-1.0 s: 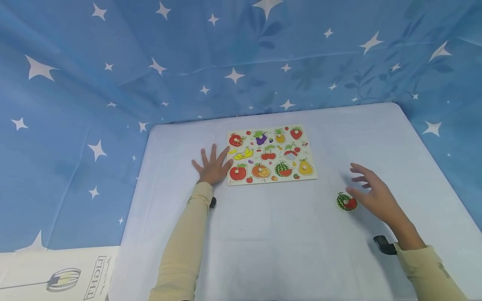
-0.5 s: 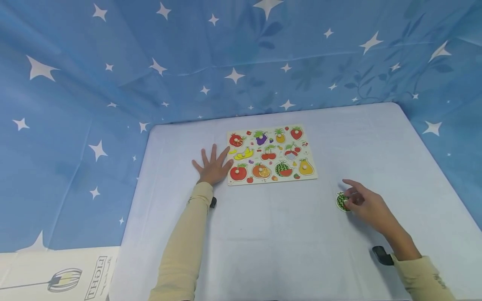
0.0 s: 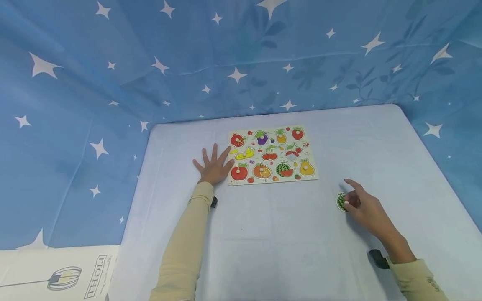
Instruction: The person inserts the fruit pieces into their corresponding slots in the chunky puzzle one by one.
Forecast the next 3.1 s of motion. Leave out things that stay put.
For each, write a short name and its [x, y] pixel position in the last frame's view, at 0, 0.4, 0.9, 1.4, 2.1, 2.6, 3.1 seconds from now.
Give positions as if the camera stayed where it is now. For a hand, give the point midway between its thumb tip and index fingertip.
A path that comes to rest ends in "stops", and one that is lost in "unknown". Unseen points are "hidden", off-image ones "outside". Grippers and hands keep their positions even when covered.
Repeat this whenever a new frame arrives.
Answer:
watermelon puzzle piece: [346, 202] [336, 196] [315, 184] [298, 176] [284, 170] stops
right hand: [350, 194] [346, 183] [324, 171] [305, 164] [291, 158] [287, 159] [285, 160]

